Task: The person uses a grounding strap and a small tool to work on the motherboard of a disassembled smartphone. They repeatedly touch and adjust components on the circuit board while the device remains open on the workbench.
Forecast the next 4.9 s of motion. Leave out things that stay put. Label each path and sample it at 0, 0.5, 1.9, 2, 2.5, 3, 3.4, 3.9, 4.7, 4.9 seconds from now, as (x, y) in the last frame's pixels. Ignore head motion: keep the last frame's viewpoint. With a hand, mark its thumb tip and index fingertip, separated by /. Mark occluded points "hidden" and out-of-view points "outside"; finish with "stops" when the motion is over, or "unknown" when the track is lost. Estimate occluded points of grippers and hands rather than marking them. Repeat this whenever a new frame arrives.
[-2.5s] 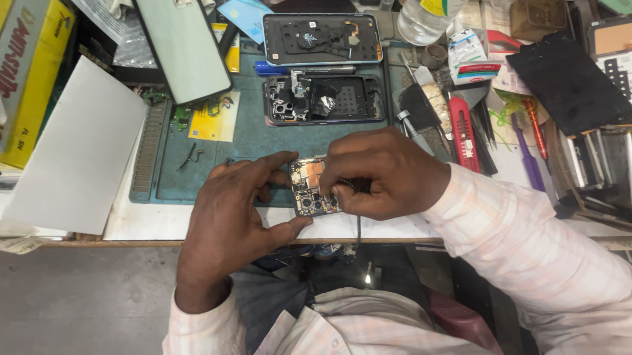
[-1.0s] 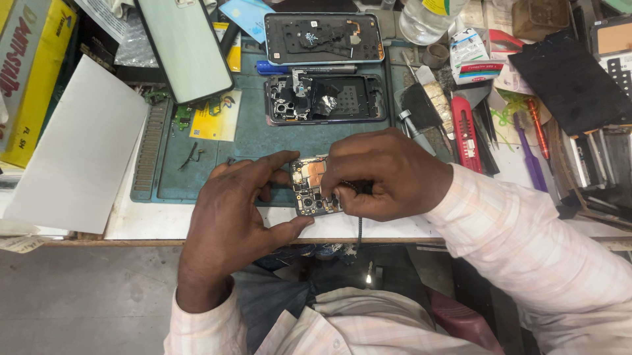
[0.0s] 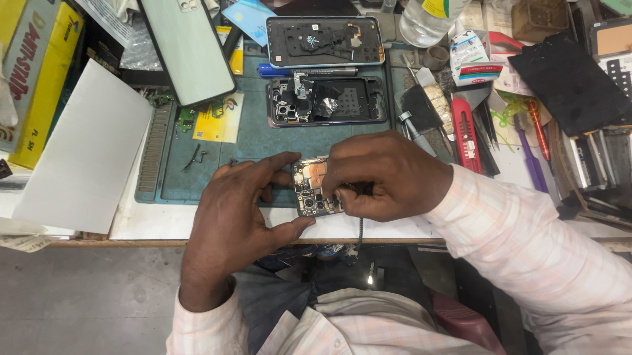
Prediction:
right hand: (342, 198)/(335, 194) (344, 197)/(336, 191) (342, 191)/(335, 189) (343, 195)/(336, 192) (343, 194)/(338, 189) (342, 191)/(338, 188) (343, 189)/(337, 187) (342, 185)/(336, 183) (344, 193)/(340, 190) (344, 197)/(338, 195)

